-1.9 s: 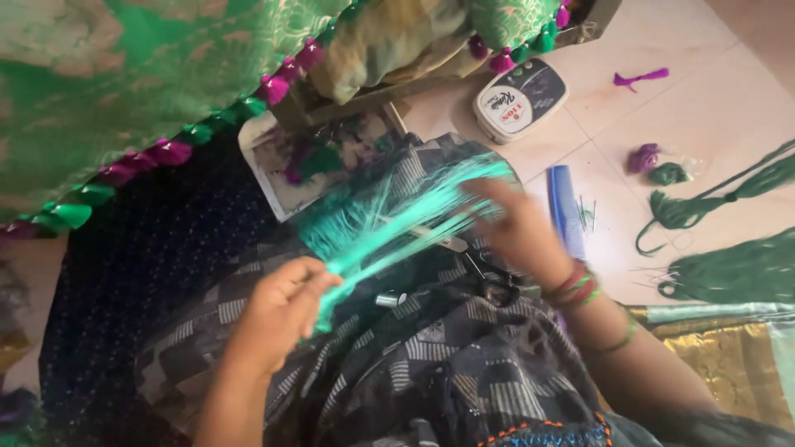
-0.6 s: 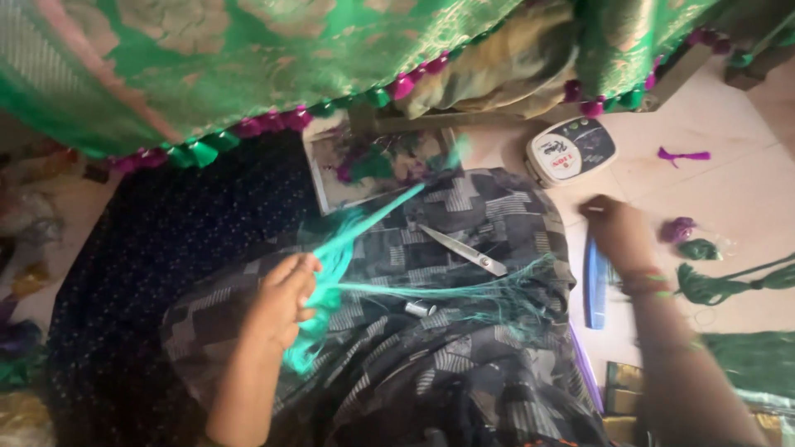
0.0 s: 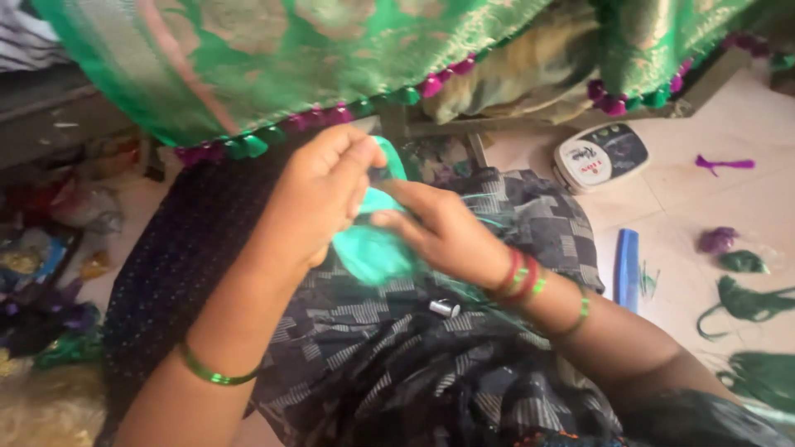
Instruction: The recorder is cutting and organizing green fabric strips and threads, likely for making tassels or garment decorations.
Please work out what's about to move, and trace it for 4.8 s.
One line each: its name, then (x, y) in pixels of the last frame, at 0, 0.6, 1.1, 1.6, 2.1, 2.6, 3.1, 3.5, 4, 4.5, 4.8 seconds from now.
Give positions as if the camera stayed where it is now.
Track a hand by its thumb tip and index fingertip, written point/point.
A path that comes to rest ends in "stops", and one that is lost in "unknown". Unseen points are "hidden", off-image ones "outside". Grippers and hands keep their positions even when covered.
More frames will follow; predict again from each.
thick turquoise thread skein: (373, 236) (443, 197) (726, 149) (469, 223) (307, 262) (356, 271) stops
thin turquoise thread strand: (355, 199) (306, 186) (242, 207) (250, 208) (259, 208) (348, 206) (469, 205) (495, 252) (548, 254) (528, 241) (516, 242)
blue comb: (627, 271) (627, 271) (627, 271) (627, 271) (627, 271) (627, 271) (627, 271) (627, 271) (627, 271) (651, 250) (653, 244)
left hand: (370, 145)/(379, 163) (245, 182)/(256, 187) (179, 214)/(184, 216) (437, 190)/(448, 184) (167, 266)/(164, 267) (169, 266)/(175, 257) (425, 197)/(423, 197) (420, 240)/(418, 223) (514, 258)/(514, 260) (499, 248)/(494, 245) (490, 246)/(485, 247)
right hand: (376, 226)/(367, 202) (607, 178)/(590, 191) (728, 154)/(709, 151) (446, 208)/(449, 216) (448, 237)/(448, 239) (399, 246)/(391, 229) (546, 229)/(539, 226) (583, 263)/(578, 258) (658, 248)/(652, 246) (612, 299)/(632, 263) (623, 284)/(633, 283)

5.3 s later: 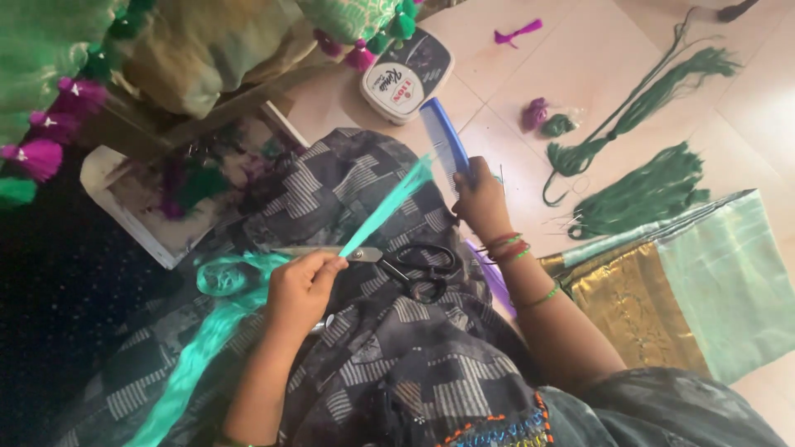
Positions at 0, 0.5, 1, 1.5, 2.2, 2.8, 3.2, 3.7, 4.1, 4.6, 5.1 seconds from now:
thin turquoise thread strand: (366, 230) (342, 240) (338, 244) (349, 229) (323, 228) (299, 259) (271, 251) (230, 279) (229, 287) (190, 297) (251, 264)
blue comb: (447, 147) (444, 147) (400, 190) (445, 198) stops
black-handled scissors: (383, 260) (383, 260) (383, 260) (383, 260) (383, 260) (383, 260) (383, 260) (383, 260) (383, 260) (357, 249) (409, 251)
folded mint and gold saree: (677, 292) (677, 292) (677, 292) (677, 292) (698, 308) (623, 293) stops
left hand: (339, 262)/(337, 260) (305, 273)/(306, 270) (295, 281)/(300, 283) (290, 271)/(293, 272) (283, 258)/(287, 259) (278, 269)/(283, 266) (198, 285)/(205, 283) (310, 248)/(300, 224) (321, 263)/(318, 251) (277, 251)/(273, 255) (241, 238)/(245, 229)
right hand: (455, 183)/(463, 173) (449, 188)/(454, 181) (448, 206)/(449, 200) (541, 214)/(549, 201) (603, 296)/(634, 302) (317, 265)/(311, 252) (357, 221)/(358, 226) (331, 242)/(323, 232) (340, 246)/(341, 242) (399, 262)/(382, 243) (448, 301)/(449, 281)

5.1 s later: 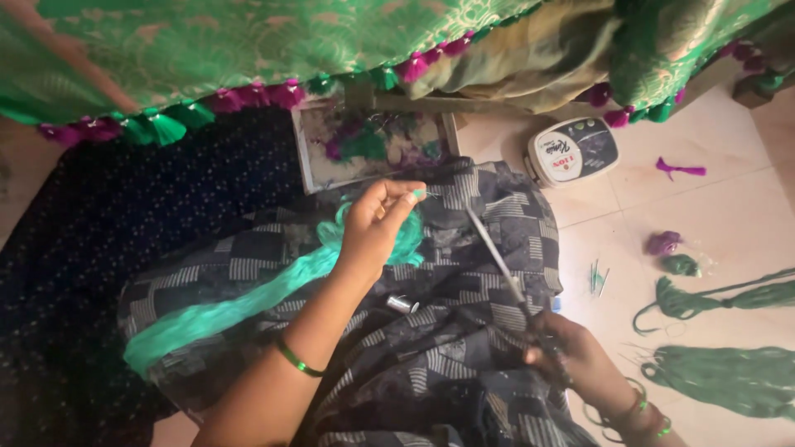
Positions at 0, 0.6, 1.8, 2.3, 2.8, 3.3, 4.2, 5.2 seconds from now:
thin turquoise thread strand: (404, 223) (402, 234) (406, 216) (399, 198) (458, 305) (429, 323) (427, 273) (437, 274)
black-handled scissors: (518, 296) (476, 285) (515, 270) stops
long sewing needle: hidden hidden hidden hidden (607, 218) (529, 246) (442, 256) (442, 253)
left hand: (412, 200)/(417, 195) (413, 203)/(412, 207) (392, 202)/(389, 198) (443, 229)/(441, 230) outside (467, 273)/(473, 265) (432, 252)/(433, 247) (439, 274)/(440, 258)
right hand: (524, 360)/(527, 343) (481, 347)/(490, 328) (596, 262)/(616, 253) (624, 274)/(622, 271) (613, 222)/(610, 214) (545, 231)/(543, 224) (448, 275)/(451, 264) (456, 258)/(447, 249)

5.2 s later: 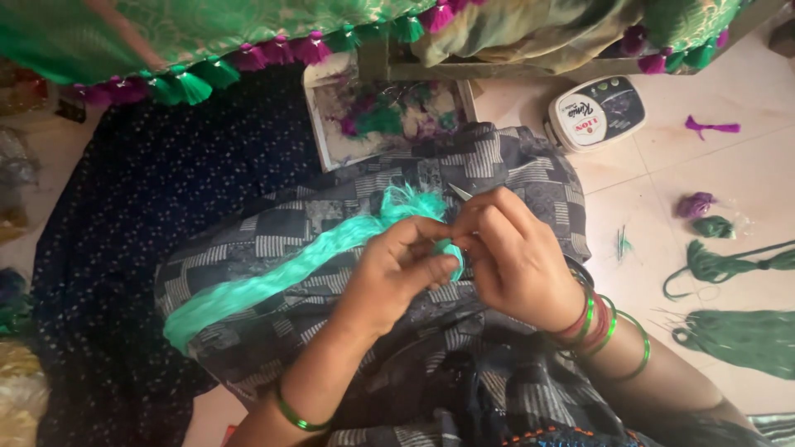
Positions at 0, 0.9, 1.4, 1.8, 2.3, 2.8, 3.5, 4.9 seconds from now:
thick turquoise thread skein: (286, 273) (286, 273) (286, 273) (286, 273) (286, 273) (286, 273) (286, 273) (322, 217)
thin turquoise thread strand: (450, 257) (533, 183) (402, 238) (408, 189) (444, 222) (638, 236) outside hidden
long sewing needle: (453, 236) (446, 235) (439, 234) (454, 207) (501, 202) hidden hidden hidden
left hand: (453, 257)/(453, 241) (448, 272)/(447, 264) (317, 188)/(349, 197) (396, 168)/(399, 179) (396, 207)/(453, 203) (449, 271)/(451, 265) (330, 198)/(328, 200) (323, 181)/(330, 189)
right hand: (469, 240)/(459, 231) (657, 109)/(676, 60) (421, 227)/(415, 213) (469, 169)/(485, 110) (522, 200)/(516, 196) outside (746, 383)/(748, 380) (378, 201)/(365, 175)

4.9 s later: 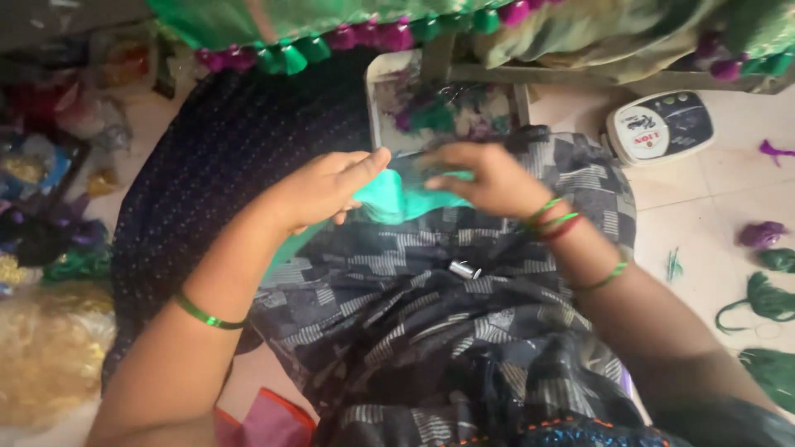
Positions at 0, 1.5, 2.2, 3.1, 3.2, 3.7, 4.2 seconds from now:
thick turquoise thread skein: (379, 199) hidden hidden hidden hidden (575, 127) (585, 166)
left hand: (383, 164)/(387, 175) (375, 67)/(360, 48) (377, 71)/(386, 47) (389, 122)/(402, 85) (391, 124)/(402, 116) (397, 117)/(390, 109) (456, 138)/(444, 138)
right hand: (432, 190)/(421, 164) (528, 123)/(522, 107) (539, 184)/(541, 155) (494, 140)/(488, 127) (509, 134)/(502, 132) (604, 193)/(595, 193) (488, 169)/(483, 170)

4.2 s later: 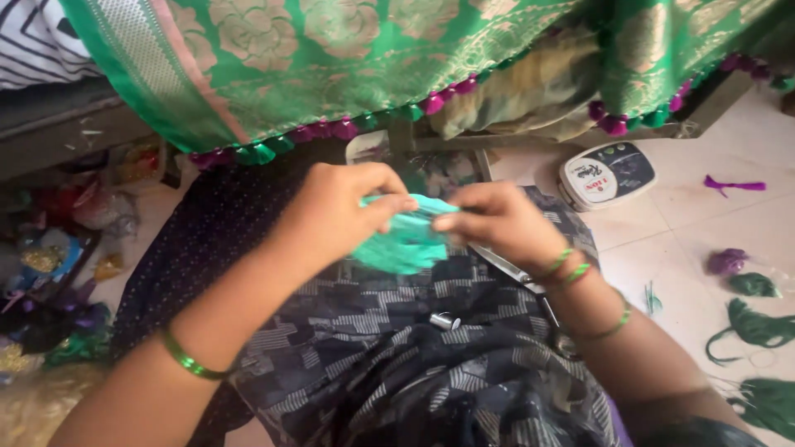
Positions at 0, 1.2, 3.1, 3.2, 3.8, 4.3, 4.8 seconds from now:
thick turquoise thread skein: (400, 238) (441, 269) hidden hidden (514, 226) (366, 257) (354, 236)
thin turquoise thread strand: hidden hidden (227, 350) (254, 390) stops
left hand: (410, 205)/(402, 205) (390, 182)/(392, 200) (282, 376)/(252, 356) (299, 377)/(262, 355) (442, 269)/(442, 240) (399, 221)/(374, 218) (329, 160)/(317, 153)
right hand: (448, 227)/(445, 227) (473, 234)/(469, 210) unknown

